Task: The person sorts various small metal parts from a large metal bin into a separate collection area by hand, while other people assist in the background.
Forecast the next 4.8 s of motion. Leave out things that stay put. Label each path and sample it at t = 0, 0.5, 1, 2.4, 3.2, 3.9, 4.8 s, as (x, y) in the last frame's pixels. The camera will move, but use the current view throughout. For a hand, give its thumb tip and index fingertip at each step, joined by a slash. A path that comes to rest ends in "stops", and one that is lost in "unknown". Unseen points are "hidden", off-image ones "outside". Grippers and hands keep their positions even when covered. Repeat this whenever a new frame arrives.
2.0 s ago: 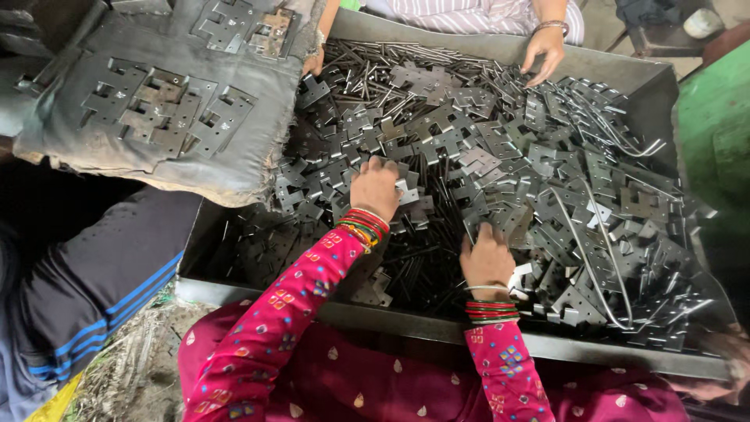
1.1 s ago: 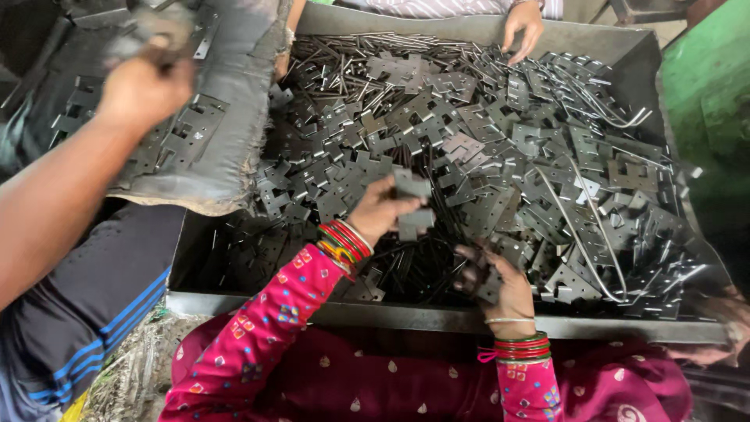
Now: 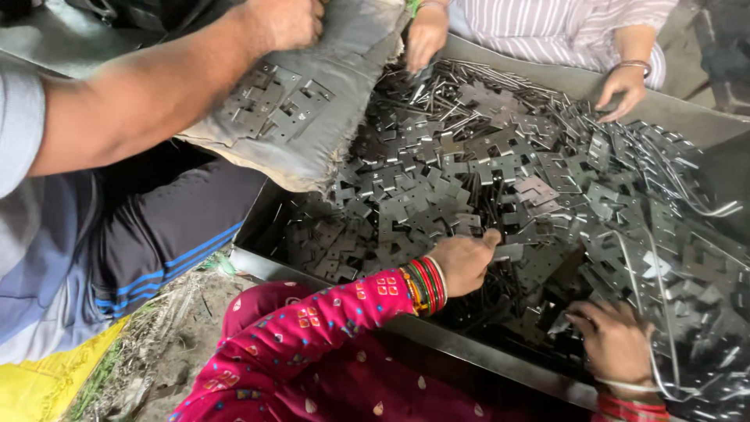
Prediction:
steel hinge leaf: (504, 252) (328, 33) (313, 64) hidden hidden hidden hidden
steel hinge leaf: (509, 253) (333, 32) (321, 64) hidden hidden hidden hidden
steel hinge leaf: hidden hidden (449, 189) (493, 217) (361, 47) hidden hidden
steel hinge leaf: hidden hidden (586, 291) (579, 328) (364, 46) hidden hidden
left hand: (478, 266)/(488, 239) (319, 52)/(316, 44) (446, 189)/(435, 182) (490, 214)/(491, 210) (342, 86)/(343, 66) (515, 282)/(527, 259) (477, 220)/(482, 198)
right hand: (574, 321)/(575, 312) (591, 328)/(596, 324) (620, 295)/(630, 297) (613, 303)/(597, 296) (558, 295)/(573, 285) (678, 323)/(689, 318) (495, 317)/(516, 321)

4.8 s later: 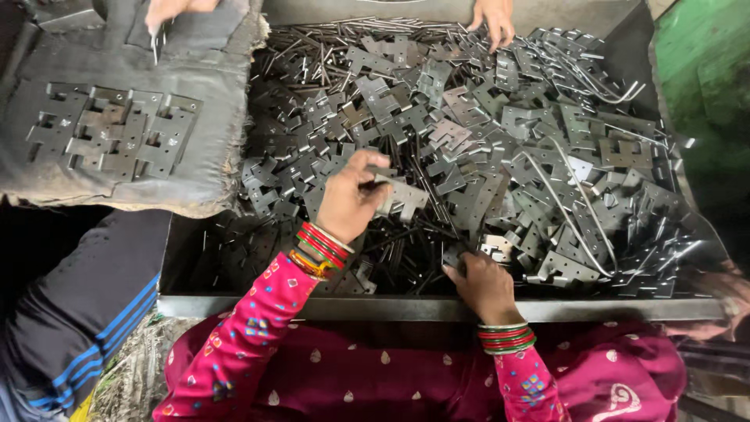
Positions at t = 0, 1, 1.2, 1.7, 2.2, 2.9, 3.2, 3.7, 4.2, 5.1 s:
steel hinge leaf: (396, 196) (348, 126) (177, 85) hidden hidden hidden hidden hidden hidden hidden
steel hinge leaf: hidden hidden hidden hidden (381, 188) (397, 167) (404, 186) (299, 108) (169, 117) (169, 117)
steel hinge leaf: hidden hidden hidden (479, 190) (566, 219) (533, 234) (487, 255) (306, 107) (186, 120) (186, 120)
left hand: (387, 186)/(383, 163) (340, 167)/(341, 146) (179, 120)/(169, 94) (361, 180)/(353, 163) (372, 207)/(376, 181) (380, 161)/(384, 172) (404, 186)/(411, 175) (286, 153)/(285, 130) (299, 137)/(266, 108) (377, 211)/(370, 190)
right hand: (446, 269)/(466, 266) (476, 220)/(480, 203) (470, 232)/(463, 206) (477, 227)/(461, 209) (582, 210)/(566, 207) (525, 219)/(526, 216) (503, 228)/(488, 227) (464, 230)/(471, 209) (480, 221)/(481, 207) (444, 232)/(452, 221)

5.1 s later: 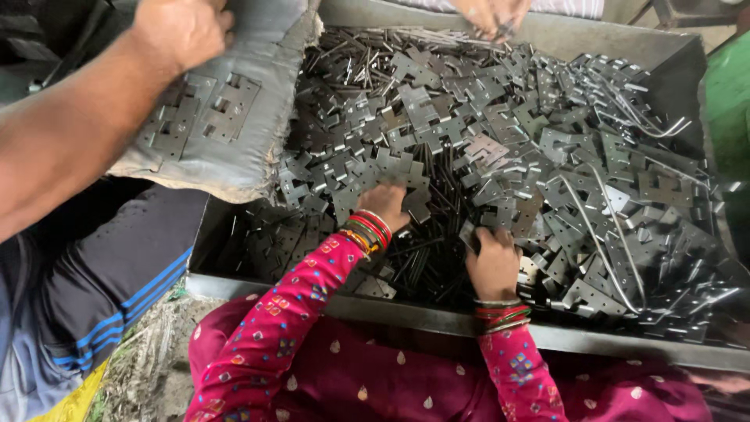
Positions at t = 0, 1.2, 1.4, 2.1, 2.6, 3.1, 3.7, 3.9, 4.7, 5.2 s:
steel hinge leaf: (412, 202) (453, 212) (438, 163) (267, 59) hidden hidden hidden hidden hidden hidden
brownish hinge leaf: hidden hidden hidden (535, 255) (604, 277) (514, 250) (532, 288) (527, 279) (516, 282) (518, 284)
steel hinge leaf: hidden hidden hidden hidden hidden hidden hidden hidden (430, 204) (412, 188)
left hand: (406, 215)/(401, 195) (442, 219)/(448, 204) (420, 178)/(424, 157) (301, 75)/(283, 51) (397, 177)/(401, 162) (398, 181)/(400, 167) (413, 194)/(408, 186) (401, 202)/(401, 191) (409, 196)/(417, 199) (404, 194)/(409, 165)
right hand: (472, 243)/(481, 233) (505, 258)/(518, 252) (520, 267)/(531, 258) (578, 273)/(581, 270) (620, 263)/(594, 250) (504, 252)/(516, 249) (522, 266)/(516, 259) (510, 266)/(506, 260) (506, 268)/(499, 259) (508, 265)/(503, 254)

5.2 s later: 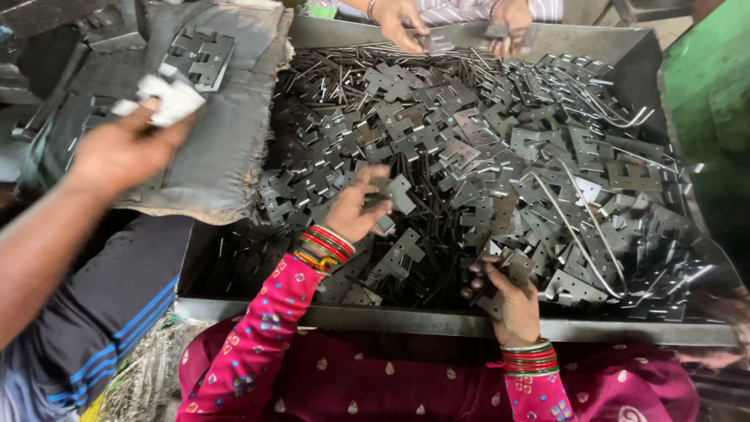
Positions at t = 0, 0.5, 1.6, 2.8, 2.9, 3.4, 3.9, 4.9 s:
brownish hinge leaf: (502, 285) (457, 242) (177, 115) hidden hidden hidden hidden hidden
steel hinge leaf: (393, 199) (447, 229) (174, 118) hidden hidden hidden hidden hidden
steel hinge leaf: hidden hidden hidden (416, 226) (415, 217) (388, 188) (444, 233) (203, 145)
steel hinge leaf: hidden hidden hidden (533, 248) (501, 250) (535, 259) (452, 252) (216, 148)
left hand: (385, 205)/(388, 177) (429, 245)/(439, 226) (176, 142)/(169, 126) (422, 225)/(410, 213) (417, 216)/(408, 206) (388, 180)/(388, 175) (437, 252)/(438, 222) (387, 209)/(392, 198)
right hand: (490, 267)/(485, 257) (460, 255)/(462, 239) (502, 280)/(507, 269) (546, 248)/(531, 237) (494, 246)/(489, 236) (557, 244)/(542, 246) (476, 261)/(460, 251) (546, 271)/(553, 266)

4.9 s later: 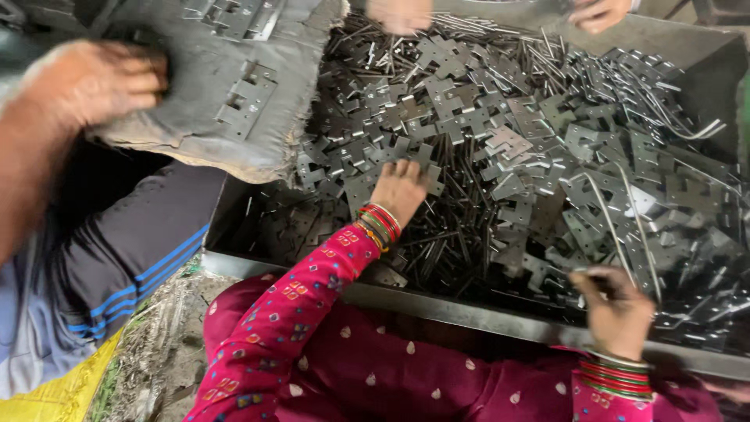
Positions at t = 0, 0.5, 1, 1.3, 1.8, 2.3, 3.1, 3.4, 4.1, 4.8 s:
steel hinge leaf: (420, 171) (443, 168) (432, 159) (483, 227) (414, 124) (211, 72) (193, 96) (193, 96) hidden hidden
steel hinge leaf: hidden (553, 250) (600, 283) (521, 272) (419, 122) (216, 72) (205, 100) (205, 100) hidden hidden
steel hinge leaf: hidden hidden hidden hidden hidden hidden (406, 152) (422, 159) (430, 169) (310, 59)
steel hinge leaf: hidden hidden hidden hidden hidden hidden (626, 261) (515, 241) (555, 268) (315, 58)
thin steel hinge pin: hidden hidden (561, 267) (512, 255) hidden hidden hidden hidden hidden hidden
left hand: (415, 190)/(421, 179) (434, 176)/(430, 170) (422, 150)/(432, 155) (494, 239)/(488, 226) (392, 158)/(396, 133) (213, 78)/(191, 55) (412, 173)/(419, 154) (421, 163)/(420, 156) (425, 150)/(430, 150) (293, 92)/(294, 84)
right hand: (576, 275)/(584, 271) (523, 253)/(527, 257) (611, 262)/(605, 257) (542, 266)/(526, 251) (505, 302)/(504, 275) (511, 295)/(514, 276) (698, 270)/(638, 239) (522, 227)/(505, 235) (577, 238)/(566, 237) (453, 278)/(470, 257)

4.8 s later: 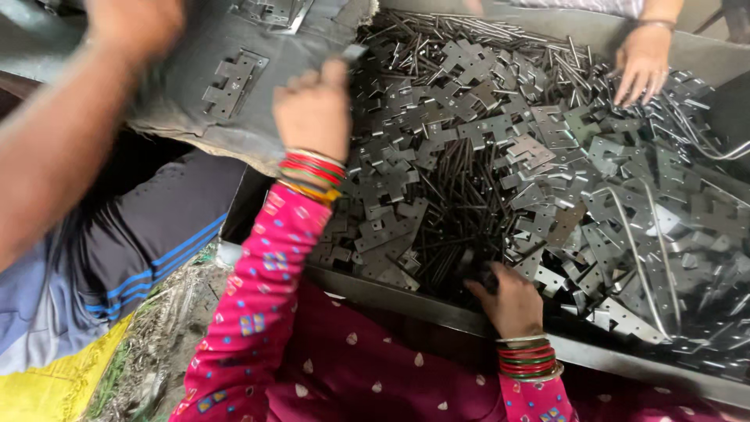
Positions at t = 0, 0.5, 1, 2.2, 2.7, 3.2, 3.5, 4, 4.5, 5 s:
steel hinge leaf: (349, 55) (275, 85) hidden hidden hidden hidden hidden hidden hidden hidden
steel hinge leaf: (354, 54) (289, 90) hidden hidden hidden hidden hidden hidden hidden hidden
steel hinge leaf: hidden hidden (413, 156) (511, 264) (327, 30) (278, 43) hidden hidden hidden hidden
steel hinge leaf: hidden (490, 254) (618, 310) (523, 266) (330, 30) (282, 43) hidden hidden hidden hidden
steel hinge leaf: hidden hidden hidden hidden hidden hidden (532, 285) (547, 274) (525, 288) (524, 290)
left hand: (329, 87)/(330, 79) (410, 144)/(406, 127) (417, 176)/(416, 168) (510, 286)/(505, 244) (346, 79)/(345, 52) (286, 62)/(272, 54) (420, 185)/(415, 176) (409, 232)/(408, 206) (425, 189)/(419, 186) (442, 198)/(438, 196)
right hand: (470, 283)/(489, 265) (498, 263)/(504, 254) (645, 294)/(624, 286) (540, 266)/(512, 271) (529, 258)/(551, 264) (521, 250)/(537, 260) (527, 275)/(534, 277) (557, 276)/(569, 274) (523, 283)/(532, 268) (519, 274)/(529, 265)

